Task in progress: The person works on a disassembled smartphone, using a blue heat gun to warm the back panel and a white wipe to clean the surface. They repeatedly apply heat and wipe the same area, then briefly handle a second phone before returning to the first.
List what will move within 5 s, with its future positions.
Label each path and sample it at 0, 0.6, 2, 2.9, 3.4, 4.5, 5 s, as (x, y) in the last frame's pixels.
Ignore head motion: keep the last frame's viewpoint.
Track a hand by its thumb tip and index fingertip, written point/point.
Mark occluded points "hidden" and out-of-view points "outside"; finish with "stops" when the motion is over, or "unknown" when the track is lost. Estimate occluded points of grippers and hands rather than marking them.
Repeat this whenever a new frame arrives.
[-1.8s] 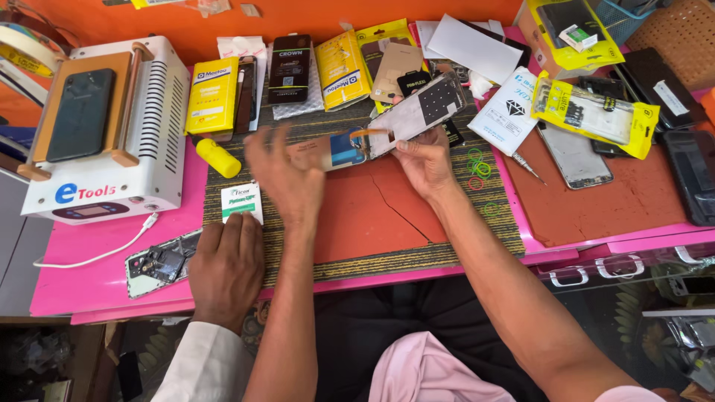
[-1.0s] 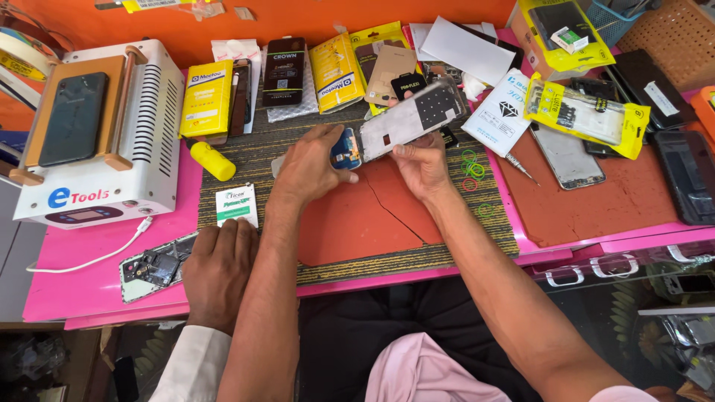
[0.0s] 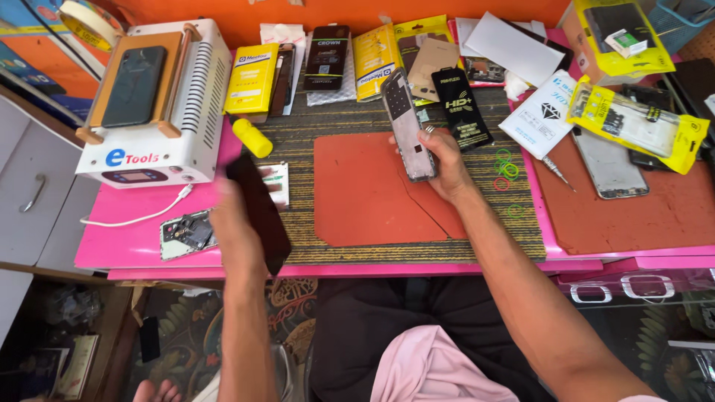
silver phone mid-frame with black dotted patch: (408, 125) (409, 126) (404, 130) (404, 148) (390, 153) (414, 167) (417, 167)
phone display panel with blue end and orange flex cable: (259, 212) (234, 202) (133, 213) stops
left hand: (224, 179)/(255, 162) (257, 212)/(218, 185) (147, 240)/(136, 193) (377, 122)/(374, 103) (356, 142)/(350, 135) (422, 190)/(406, 143) (423, 190)/(407, 145)
right hand: (423, 134)/(399, 133) (422, 138)/(401, 138) (415, 142)/(398, 133) (436, 136)/(389, 139) (436, 128)/(415, 129) (474, 180)/(470, 170) (472, 172)/(458, 156)

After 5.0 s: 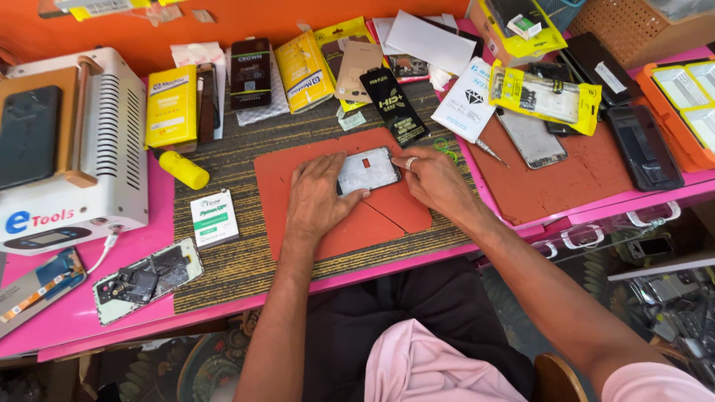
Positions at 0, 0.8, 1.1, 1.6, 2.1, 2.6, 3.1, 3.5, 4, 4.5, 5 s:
silver phone mid-frame with black dotted patch: (356, 174) (343, 180) stops
blue electric tool with thin metal rod: hidden hidden hidden hidden hidden hidden hidden hidden outside (180, 359) (338, 198)
left hand: (367, 196)/(342, 154) (377, 191)/(364, 170) (401, 180)/(393, 162) (402, 183)/(392, 164) (400, 190)/(390, 162) (407, 176)/(406, 177) (444, 201)/(451, 188) (383, 208)/(384, 197) (342, 205)/(336, 194) (343, 203)/(336, 187) (324, 206)/(303, 169)
right hand: (409, 170)/(393, 157) (394, 194)/(383, 183) (418, 182)/(410, 171) (422, 185)/(411, 174) (519, 116)/(513, 98) (667, 51)/(666, 40) (522, 159)/(518, 149) (436, 184)/(429, 174) (240, 347)/(228, 318) (189, 354)/(189, 306) (337, 175)/(326, 144)

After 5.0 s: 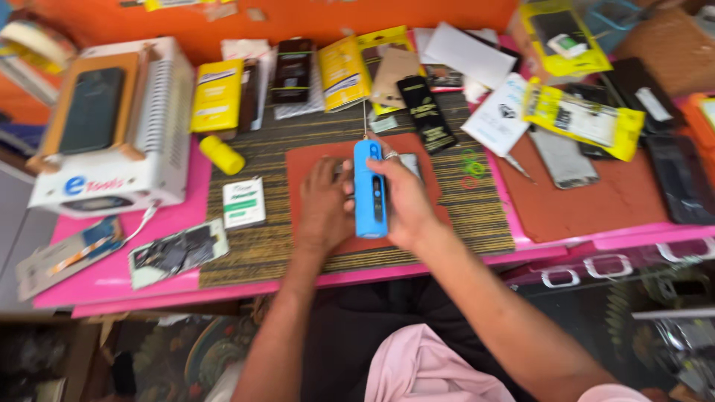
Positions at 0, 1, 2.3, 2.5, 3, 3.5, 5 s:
silver phone mid-frame with black dotted patch: (404, 163) (377, 166) (372, 159) (360, 128) (362, 126) (378, 146) (384, 160)
blue electric tool with thin metal rod: (370, 189) (443, 190) (432, 244) (420, 246) (416, 244) (430, 247) (480, 240)
left hand: (354, 197)/(339, 159) (361, 194)/(342, 132) (336, 165)/(335, 151) (330, 155)/(327, 145) (333, 151)/(328, 142) (345, 155)/(344, 143) (346, 156)/(345, 148)
right hand: (372, 167)/(364, 137) (442, 158)/(424, 152) (410, 227)/(413, 193) (403, 234)/(404, 196) (397, 237)/(395, 194) (411, 236)/(414, 194) (459, 217)/(472, 195)

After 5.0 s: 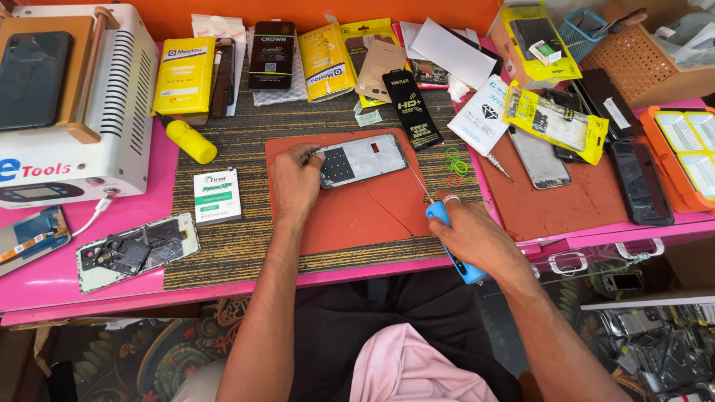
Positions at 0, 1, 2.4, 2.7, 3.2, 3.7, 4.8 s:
blue electric tool with thin metal rod: (456, 242) (445, 225) (428, 209) (395, 219) (381, 215) stops
left hand: (319, 154)/(317, 146) (317, 154)/(317, 148) (321, 154)/(318, 149) (320, 156)/(312, 136) (332, 194)/(294, 120) stops
right hand: (434, 219)/(446, 197) (425, 201)/(439, 204) (407, 190)/(413, 170) (376, 201)/(378, 173) (361, 203)/(353, 174) stops

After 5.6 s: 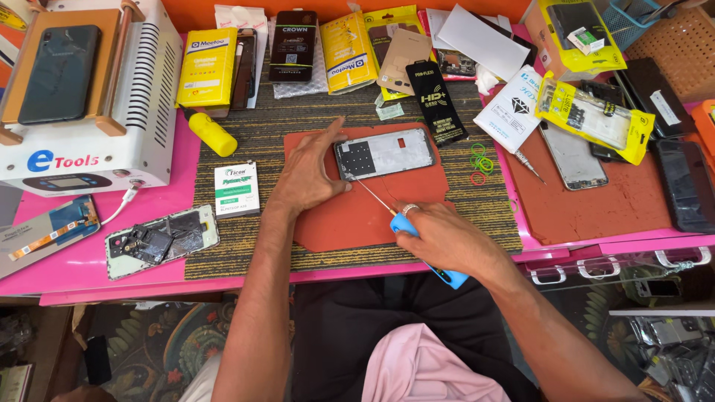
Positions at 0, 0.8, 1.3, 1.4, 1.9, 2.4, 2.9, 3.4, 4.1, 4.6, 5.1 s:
blue electric tool with thin metal rod: (428, 251) (430, 263) (432, 263) (433, 263) (444, 261) (441, 261) (449, 259) (466, 256) (476, 254) (484, 249) (485, 247)
right hand: (402, 234)/(397, 207) (404, 241)/(408, 210) (406, 240)/(410, 215) (407, 239)/(410, 215) (421, 234)/(424, 209) (419, 235)/(426, 226) (426, 232)/(430, 214) (441, 230)/(450, 214) (451, 227)/(465, 223) (459, 222)/(473, 219) (462, 219)/(473, 215)

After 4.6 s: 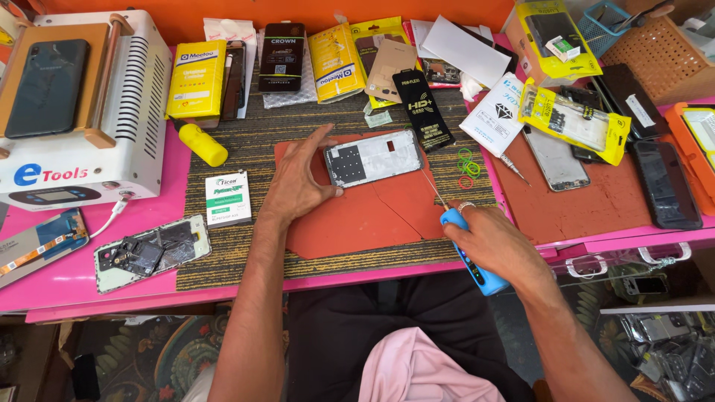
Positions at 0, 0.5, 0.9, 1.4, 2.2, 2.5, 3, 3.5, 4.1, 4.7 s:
blue electric tool with thin metal rod: (474, 251) (475, 249) (478, 245) (482, 237) (475, 223) (488, 211) (511, 191) (519, 174) (526, 173) (526, 169)
left hand: (342, 199)/(328, 124) (342, 198)/(328, 125) (341, 197)/(328, 125) (339, 196)/(328, 125) (337, 196)/(327, 127) (336, 193)/(325, 125) (334, 189)/(323, 123) stops
right hand: (448, 225)/(462, 222) (452, 222)/(462, 218) (454, 220)/(460, 203) (455, 213)/(468, 213) (449, 201)/(456, 187) (459, 198)/(460, 180) (480, 193)/(467, 169) (487, 180)/(470, 155) stops

